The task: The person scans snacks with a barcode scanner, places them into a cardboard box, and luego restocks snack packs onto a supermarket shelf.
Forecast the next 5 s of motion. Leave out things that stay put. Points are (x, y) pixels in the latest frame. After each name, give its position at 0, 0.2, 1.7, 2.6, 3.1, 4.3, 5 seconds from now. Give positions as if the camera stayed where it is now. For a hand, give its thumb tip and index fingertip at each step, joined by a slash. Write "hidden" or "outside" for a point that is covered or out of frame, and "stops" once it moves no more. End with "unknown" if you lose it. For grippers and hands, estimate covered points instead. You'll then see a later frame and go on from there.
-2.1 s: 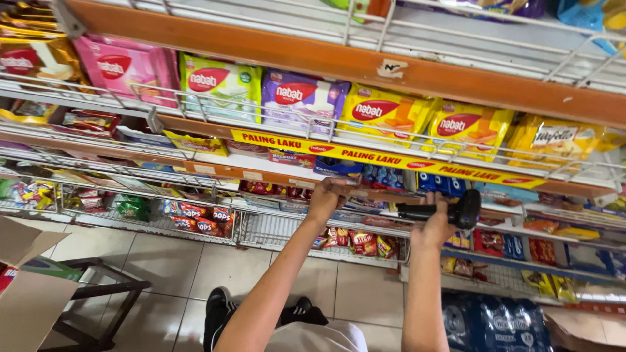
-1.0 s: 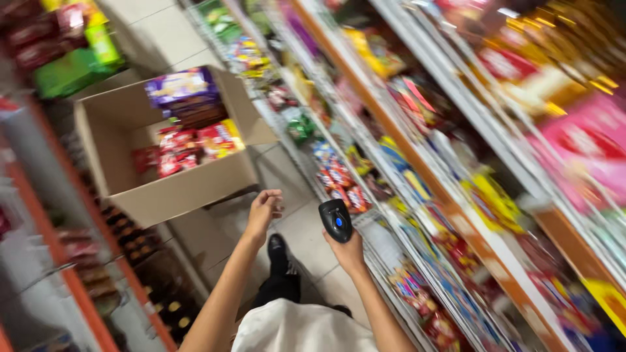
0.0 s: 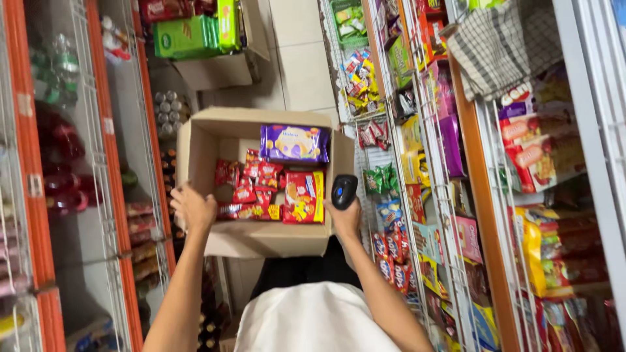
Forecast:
black barcode scanner: (343, 192) (346, 199) (375, 199) (360, 176) (352, 183) (337, 148) (336, 146)
open cardboard box of snacks: (262, 181) (264, 181) (294, 154) (300, 106) (300, 112) (319, 41) (315, 34)
left hand: (209, 198)/(186, 182) (205, 189)/(183, 169) (236, 132)/(234, 121) (248, 74)/(247, 52) (257, 68)/(253, 54) (277, 10)/outside (278, 18)/outside
right hand: (325, 202)/(341, 196) (334, 204)/(347, 195) (356, 204)/(364, 205) (342, 168)/(351, 174) (332, 175)/(338, 180) (320, 134)/(320, 145) (323, 126)/(329, 144)

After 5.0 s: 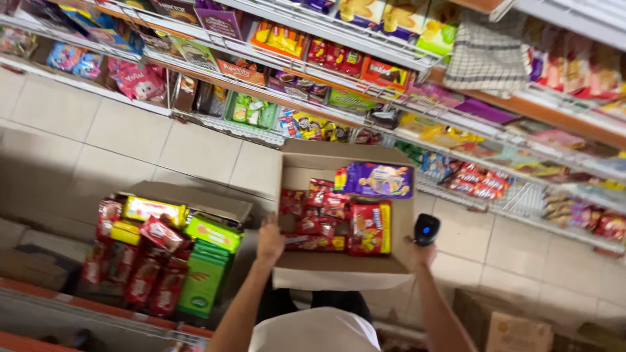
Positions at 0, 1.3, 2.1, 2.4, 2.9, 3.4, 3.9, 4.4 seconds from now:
black barcode scanner: (425, 230) (398, 241) (401, 236) (398, 239) (397, 240) (393, 243) (341, 221) (333, 211)
open cardboard box of snacks: (344, 215) (326, 197) (325, 199) (323, 197) (331, 185) (330, 201) stops
large red and yellow Biskuat pack: (370, 228) (370, 228) (370, 228) (370, 228) (339, 230) (340, 229) (306, 194) (300, 178)
left hand: (281, 233)/(274, 209) (260, 181)/(263, 163) (254, 191)/(259, 171) (290, 208)/(288, 192) (348, 229)/(337, 219) (352, 229)/(346, 220) (333, 200)/(333, 199) (317, 183)/(325, 190)
right hand: (401, 234)/(417, 235) (377, 241)/(384, 243) (384, 240)/(393, 237) (385, 237)/(396, 235) (386, 237)/(393, 239) (384, 246)/(394, 250) (341, 219)/(353, 221) (322, 208)/(332, 204)

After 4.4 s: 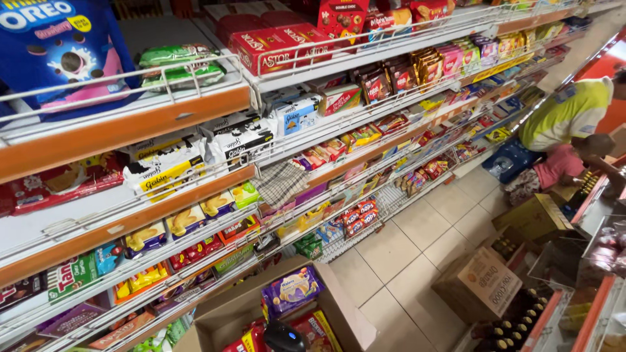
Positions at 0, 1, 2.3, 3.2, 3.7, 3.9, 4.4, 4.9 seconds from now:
black barcode scanner: (285, 337) (307, 351) outside (227, 260) (255, 313) (281, 325) (312, 336) (338, 317)
large red and yellow Biskuat pack: (246, 342) outside outside (123, 275) (84, 209) (104, 211) (68, 225) (68, 225)
left hand: (256, 334)/(267, 330) outside outside (83, 320)/(77, 324) (33, 216)/(36, 224) (70, 226)/(40, 217) (267, 297)/(260, 278) (255, 188)/(242, 179)
right hand: (276, 345)/(279, 334) outside/(300, 344) outside/(284, 345) (210, 280)/(213, 264) (244, 332)/(248, 319) (274, 346)/(278, 330) outside/(304, 340) (332, 333)/(332, 326)

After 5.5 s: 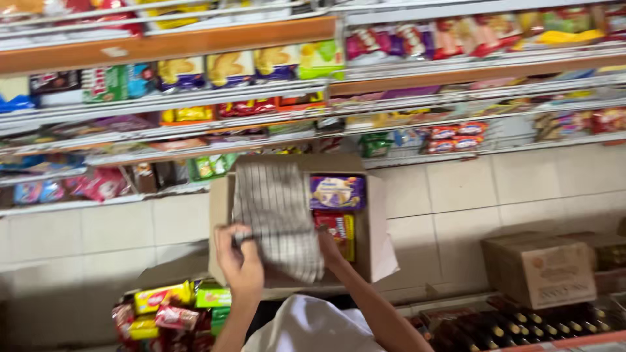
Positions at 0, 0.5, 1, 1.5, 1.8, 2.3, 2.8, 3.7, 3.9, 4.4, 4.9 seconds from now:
black barcode scanner: (305, 245) (272, 242) (271, 242) (270, 242) (270, 242) (270, 242) (270, 242) (270, 242) hidden hidden hidden
large red and yellow Biskuat pack: (335, 235) (335, 235) (335, 235) (335, 235) (335, 235) (334, 230) (336, 233) (297, 260) (266, 257) (229, 269) (241, 274)
checkered cloth: (277, 220) (241, 290) (280, 271) (304, 250) (329, 252) (379, 232) (375, 230) (328, 226) (244, 269) (261, 251) (278, 239)
left hand: (247, 242)/(247, 233) (243, 278)/(234, 267) (282, 244)/(279, 231) (304, 239)/(306, 236) (321, 241)/(330, 238) (331, 228)/(325, 208) (334, 229)/(332, 206) (293, 262)/(295, 238) (255, 269)/(252, 237) (228, 288)/(238, 250) (245, 286)/(245, 247)
right hand: (305, 250)/(309, 228) (280, 255)/(280, 229) (282, 276)/(280, 248) (315, 244)/(313, 243) (324, 262)/(331, 246) (368, 241)/(388, 229) (363, 240)/(381, 226) (324, 240)/(335, 224) (255, 290)/(255, 263) (260, 275)/(265, 249) (278, 255)/(289, 233)

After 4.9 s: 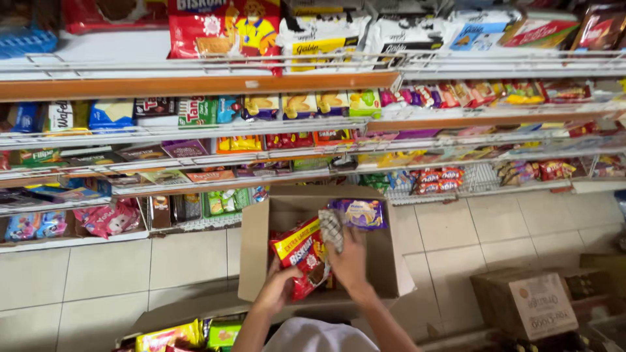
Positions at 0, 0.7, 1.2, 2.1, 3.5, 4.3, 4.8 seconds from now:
large red and yellow Biskuat pack: (303, 256) (317, 243) (319, 245) (304, 254) (299, 244) (263, 234) (260, 233)
checkered cloth: (332, 230) (328, 243) (337, 240) (324, 239) (353, 242) stops
left hand: (299, 272)/(294, 245) (310, 259)/(305, 232) (310, 263)/(304, 234) (309, 244)/(310, 229) (255, 242)/(285, 243) (252, 246)/(252, 240) (251, 249)/(248, 241)
right hand: (329, 245)/(337, 228) (329, 261)/(334, 238) (338, 256)/(345, 237) (328, 262)/(335, 236) (324, 242)/(321, 233) (299, 266)/(301, 254) (299, 278)/(304, 270)

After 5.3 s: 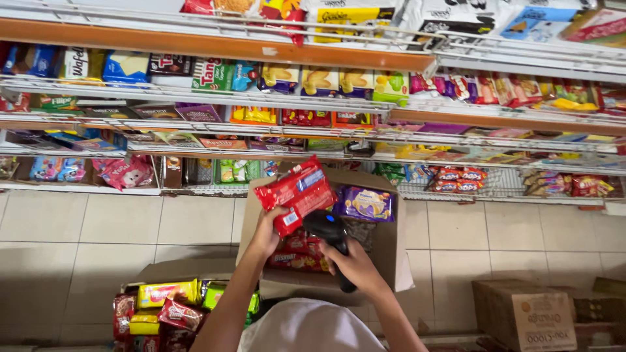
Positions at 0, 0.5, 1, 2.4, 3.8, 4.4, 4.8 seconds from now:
black barcode scanner: (328, 233) (323, 237) (309, 226) (318, 259) (282, 129) (273, 137) (267, 139)
large red and yellow Biskuat pack: (296, 196) (296, 189) (286, 192) (299, 230) outside outside outside
left hand: (284, 210)/(284, 196) (284, 204)/(280, 190) (275, 205)/(275, 193) (281, 245)/(297, 239) outside (119, 1)/outside outside
right hand: (321, 246)/(323, 251) (319, 253)/(324, 257) (309, 246)/(313, 245) (314, 274)/(320, 249) (261, 145)/(265, 131) (254, 153)/(256, 145) (250, 156)/(252, 154)

